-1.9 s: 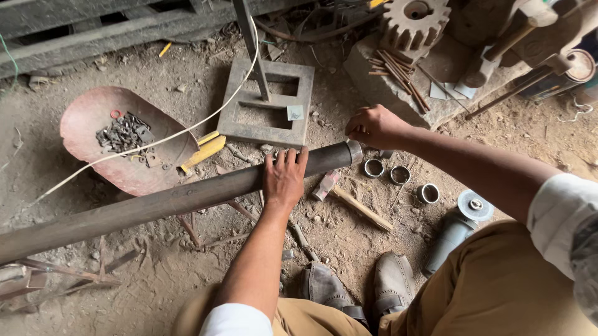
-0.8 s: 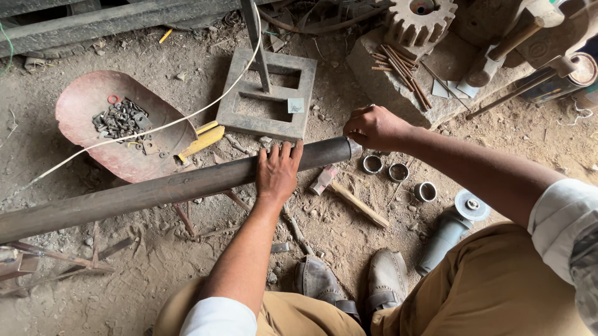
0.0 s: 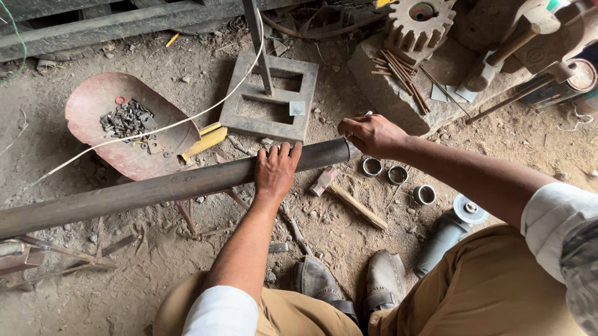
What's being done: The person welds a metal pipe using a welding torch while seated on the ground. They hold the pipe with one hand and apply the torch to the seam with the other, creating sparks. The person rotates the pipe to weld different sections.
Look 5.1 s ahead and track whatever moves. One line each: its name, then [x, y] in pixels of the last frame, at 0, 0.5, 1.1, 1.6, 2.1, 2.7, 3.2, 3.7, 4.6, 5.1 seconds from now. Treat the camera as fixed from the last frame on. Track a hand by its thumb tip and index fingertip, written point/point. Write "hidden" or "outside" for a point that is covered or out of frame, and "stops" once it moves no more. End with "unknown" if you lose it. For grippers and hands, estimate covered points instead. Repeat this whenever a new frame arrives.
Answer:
left hand: [283, 162]/[297, 140] [282, 171]/[296, 142] [280, 171]/[292, 150] [281, 173]/[288, 153] [284, 161]/[295, 139] [280, 164]/[293, 140] [284, 159]/[296, 138] [287, 160]/[297, 136] [284, 171]/[293, 149] [284, 171]/[290, 151]
right hand: [331, 136]/[330, 129] [332, 134]/[329, 126] [336, 135]/[330, 127] [335, 136]/[329, 124] [332, 132]/[331, 122] [332, 131]/[325, 116] [332, 130]/[329, 117] [330, 130]/[320, 113] [331, 132]/[319, 116] [329, 133]/[317, 120]

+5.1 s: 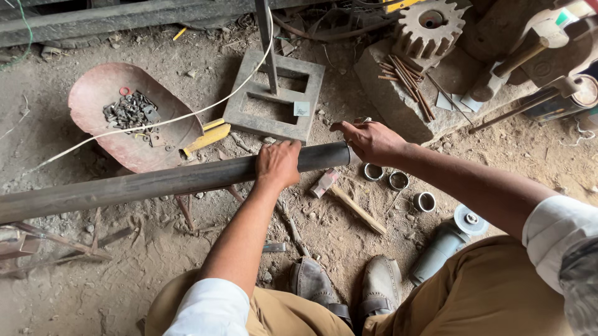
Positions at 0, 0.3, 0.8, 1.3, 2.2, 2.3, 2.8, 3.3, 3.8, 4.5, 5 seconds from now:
long dark metal pipe: [180, 179] [179, 179] [179, 179] [180, 179] [179, 178] [180, 176] [168, 172] [155, 175] stops
thin white marking stick: [363, 122] [360, 119] [361, 119] [362, 119] [365, 132] [369, 140] [441, 160] [437, 181] [433, 178] [430, 181] [424, 181]
left hand: [284, 171]/[291, 151] [286, 163]/[297, 141] [284, 166]/[299, 138] [284, 167]/[299, 139] [287, 172]/[294, 152] [288, 173]/[294, 151] [281, 167]/[287, 138] [320, 176]/[322, 127] [325, 168]/[317, 134] [321, 168]/[317, 132] [330, 169]/[322, 132]
right hand: [332, 135]/[321, 121] [333, 129]/[318, 112] [332, 132]/[317, 112] [334, 132]/[319, 113] [344, 145]/[325, 135] [347, 156]/[331, 144] [411, 153]/[417, 138] [401, 215]/[393, 202] [401, 214]/[392, 204] [399, 215]/[389, 202] [395, 216]/[384, 202]

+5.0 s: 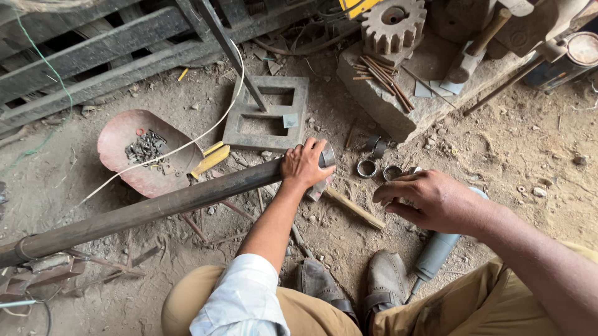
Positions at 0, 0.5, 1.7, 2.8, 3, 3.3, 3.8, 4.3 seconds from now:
left hand: [335, 173]/[323, 138] [330, 170]/[321, 145] [325, 173]/[314, 144] [326, 168]/[315, 142] [327, 169]/[317, 144] [326, 170]/[316, 143] [323, 173]/[313, 143] [323, 174]/[311, 144]

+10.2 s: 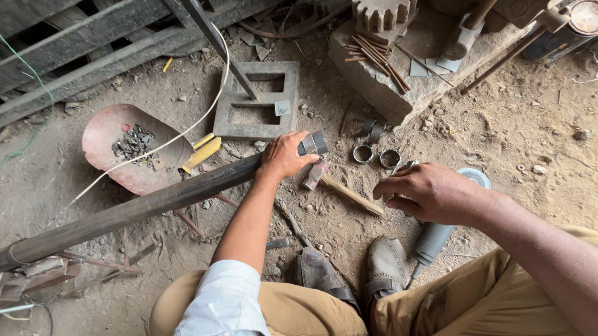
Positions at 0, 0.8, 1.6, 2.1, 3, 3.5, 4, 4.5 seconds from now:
thin white marking stick: [407, 166] [406, 167] [407, 165] [408, 165] [383, 144] [366, 123] [350, 104] [346, 106]
left hand: [317, 160]/[304, 133] [317, 159]/[304, 131] [298, 162]/[295, 132] [296, 161]/[296, 129] [289, 165]/[288, 131] [294, 159]/[298, 131] [299, 162]/[303, 131] [292, 156]/[300, 130]
right hand: [387, 204]/[372, 194] [386, 204]/[373, 194] [387, 205]/[371, 193] [389, 206]/[371, 193] [370, 150]/[368, 150] [333, 128]/[329, 127] [332, 129]/[331, 129] [330, 132]/[325, 129]

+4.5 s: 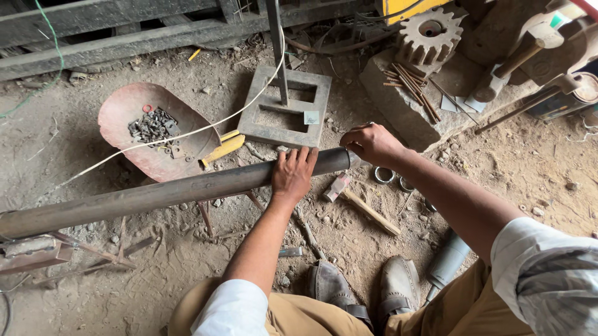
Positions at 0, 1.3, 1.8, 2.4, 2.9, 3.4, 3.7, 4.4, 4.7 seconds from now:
left hand: [302, 166]/[315, 141] [297, 167]/[313, 140] [295, 175]/[307, 150] [297, 180]/[303, 152] [294, 177]/[300, 156] [295, 175]/[304, 146] [293, 169]/[309, 141] [294, 163]/[309, 135] [299, 181]/[300, 151]
right hand: [347, 148]/[343, 144] [343, 142]/[333, 128] [345, 144]/[334, 129] [345, 144]/[334, 126] [346, 143]/[334, 126] [345, 141]/[333, 123] [345, 145]/[335, 125] [343, 142]/[332, 122] [344, 147]/[332, 127]

